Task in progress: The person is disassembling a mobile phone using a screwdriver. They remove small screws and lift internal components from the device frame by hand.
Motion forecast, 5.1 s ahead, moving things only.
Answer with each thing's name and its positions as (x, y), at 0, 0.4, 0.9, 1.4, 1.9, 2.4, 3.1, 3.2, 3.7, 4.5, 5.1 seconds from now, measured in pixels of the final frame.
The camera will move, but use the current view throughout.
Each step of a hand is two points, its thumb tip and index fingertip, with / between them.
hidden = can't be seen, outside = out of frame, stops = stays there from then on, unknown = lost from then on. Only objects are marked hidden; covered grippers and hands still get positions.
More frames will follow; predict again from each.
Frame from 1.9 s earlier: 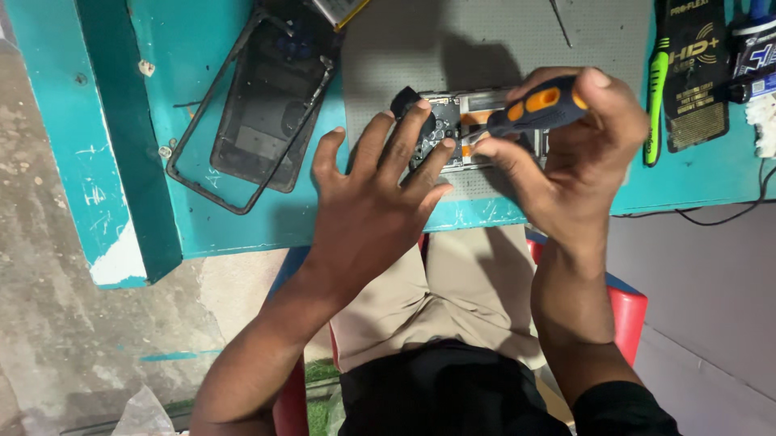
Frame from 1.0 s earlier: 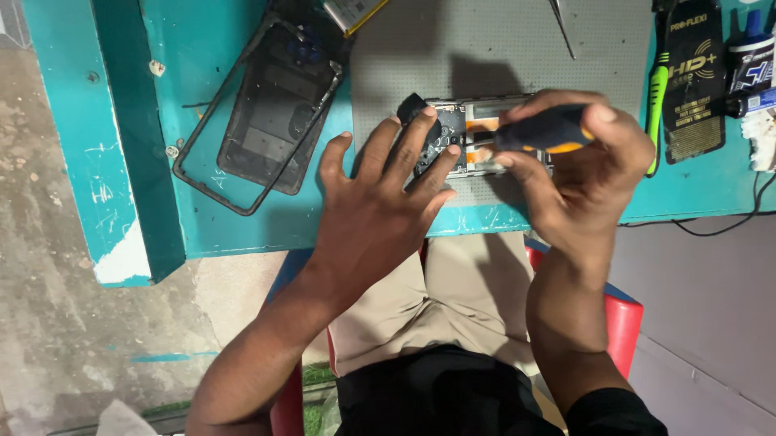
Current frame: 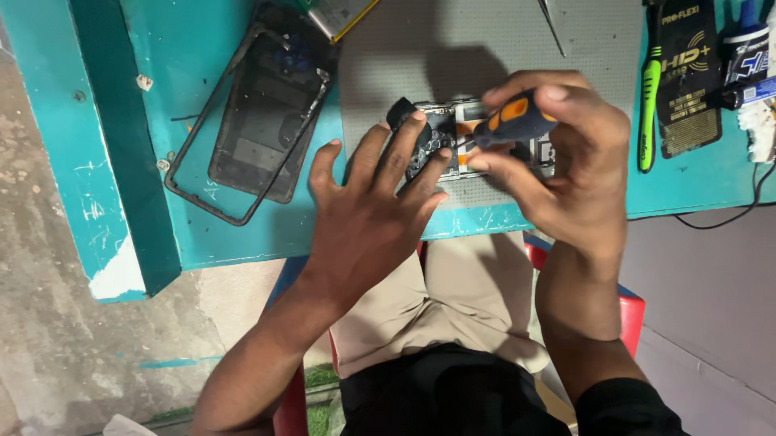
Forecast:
black and orange screwdriver: (510, 121) (510, 121) (507, 128) (507, 128) (504, 128) (511, 127) (509, 119) (509, 120) (502, 134) (500, 130) (543, 70)
right hand: (477, 155)/(537, 92) (478, 154)/(541, 88) (486, 153)/(531, 100) (494, 148)/(533, 101) (486, 163)/(533, 104) (474, 156)/(543, 99) (476, 155)/(554, 82) (477, 151)/(548, 84) (486, 161)/(539, 109) (467, 161)/(516, 91) (490, 95)/(619, 22)

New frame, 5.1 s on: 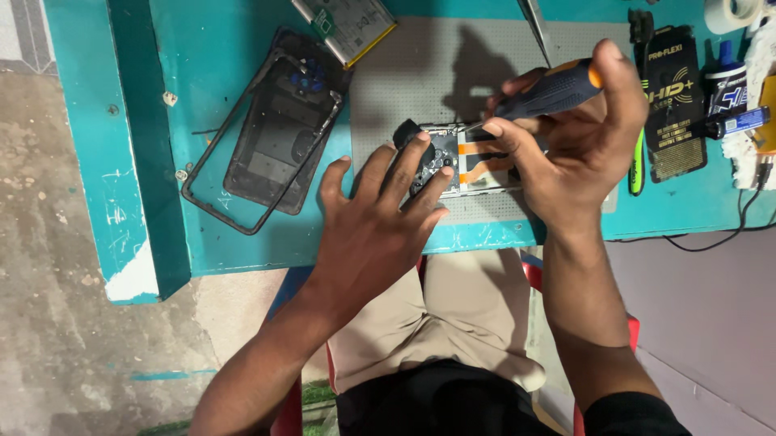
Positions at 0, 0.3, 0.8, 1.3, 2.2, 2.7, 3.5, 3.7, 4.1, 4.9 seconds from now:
black and orange screwdriver: (540, 97) (538, 98) (515, 103) (505, 103) (512, 98) (511, 100) (517, 96) stops
left hand: (441, 215)/(443, 171) (442, 215)/(445, 171) (442, 214)/(445, 171) (442, 212)/(446, 171) (443, 215)/(448, 170) (441, 215)/(445, 170) (434, 207)/(434, 167) (431, 203)/(432, 167) (408, 200)/(430, 168) (406, 196)/(427, 165)
right hand: (491, 118)/(606, 58) (489, 120)/(601, 56) (477, 129)/(560, 66) (478, 129)/(536, 73) (476, 131)/(547, 66) (487, 127)/(547, 70) (489, 126)/(565, 68) (484, 123)/(565, 65) (488, 120)/(567, 58) (479, 124)/(565, 59)

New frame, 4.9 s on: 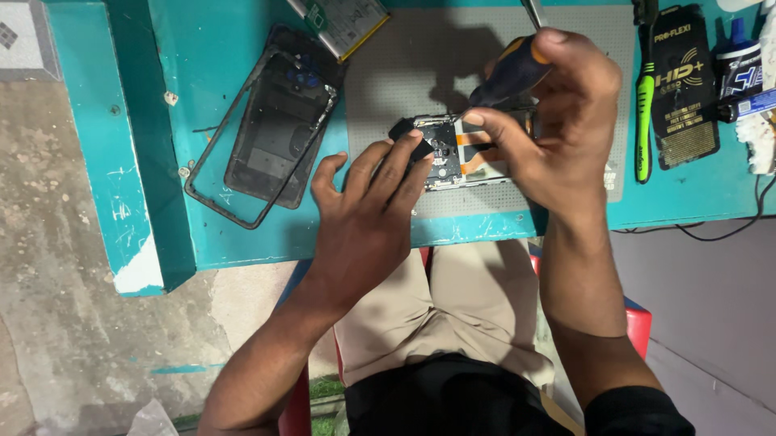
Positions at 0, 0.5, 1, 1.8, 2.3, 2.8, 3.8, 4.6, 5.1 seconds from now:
black and orange screwdriver: (507, 79) (514, 78) (512, 84) (508, 76) (510, 71) (523, 68) (499, 166) (507, 152) (493, 157)
left hand: (402, 189)/(421, 158) (418, 192)/(423, 157) (416, 190)/(422, 154) (421, 183)/(423, 150) (420, 187)/(421, 150) (419, 189)/(424, 158) (419, 194)/(421, 162) (414, 197)/(423, 170) (403, 186)/(396, 148)
right hand: (472, 115)/(549, 44) (482, 107)/(556, 42) (476, 115)/(554, 57) (478, 119)/(556, 48) (484, 105)/(561, 38) (493, 99)/(583, 37) (456, 168)/(467, 160) (467, 167)/(462, 161) (452, 173)/(451, 171)

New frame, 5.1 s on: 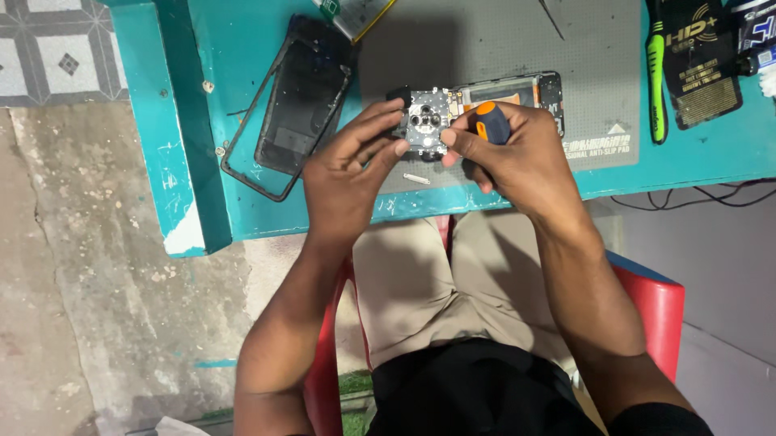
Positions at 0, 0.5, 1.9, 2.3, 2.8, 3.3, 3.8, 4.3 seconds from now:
black and orange screwdriver: (491, 125) (596, 117) (592, 89) stops
black motherboard cover plate: (426, 122) (415, 127) (384, 116) (390, 100) stops
small silver button strip: (416, 178) (416, 178) (414, 182) (451, 162) stops
left hand: (405, 148)/(396, 112) (390, 143)/(378, 110) (366, 134)/(351, 99) (374, 128)/(360, 94) (437, 161)/(443, 137) (436, 161)/(435, 144) stops
right hand: (448, 131)/(448, 131) (547, 123)/(553, 105) (424, 190)/(428, 180) (464, 157)/(474, 147) (463, 143)/(468, 134) (461, 151)/(468, 140) stops

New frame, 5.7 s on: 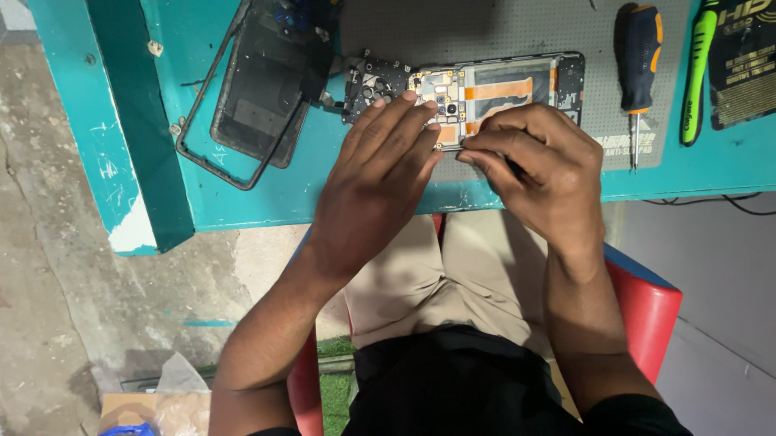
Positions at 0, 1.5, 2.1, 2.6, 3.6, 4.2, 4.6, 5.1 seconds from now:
small silver button strip: (452, 148) (454, 149) (454, 146) (451, 147) (523, 126) (460, 175) (451, 196) (452, 199)
left hand: (441, 166)/(436, 132) (433, 161)/(406, 99) (432, 157)/(412, 117) (430, 157)/(417, 125) (430, 158)/(413, 131) (449, 185)/(433, 156) (442, 204)/(444, 193) (434, 210)/(440, 195)
right hand: (463, 157)/(473, 138) (468, 151)/(471, 135) (469, 151)/(470, 133) (465, 151)/(468, 134) (526, 129)/(543, 128) (478, 169)/(482, 166) (464, 204)/(464, 197) (473, 207)/(465, 201)

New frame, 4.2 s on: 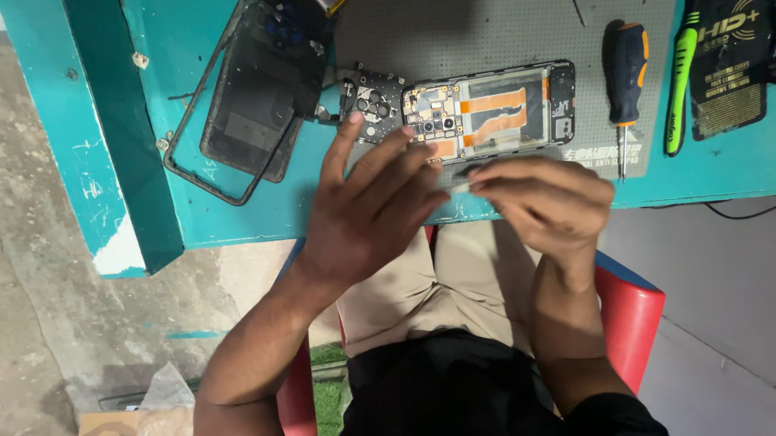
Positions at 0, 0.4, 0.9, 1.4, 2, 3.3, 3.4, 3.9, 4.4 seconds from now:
small silver button strip: (460, 189) (451, 210) (452, 212) (456, 217) (454, 203) stops
left hand: (448, 199)/(433, 171) (442, 218)/(444, 207) (433, 224)/(440, 210) (425, 230)/(440, 220) (432, 217)/(435, 205) (430, 219)/(441, 204) (430, 219)/(440, 202) (425, 211)/(442, 204) (429, 218)/(439, 211)
right hand: (477, 183)/(482, 180) (464, 217)/(464, 211) (472, 219)/(465, 214) (469, 223)/(470, 214) (460, 218)/(473, 191) (467, 204)/(476, 191) stops

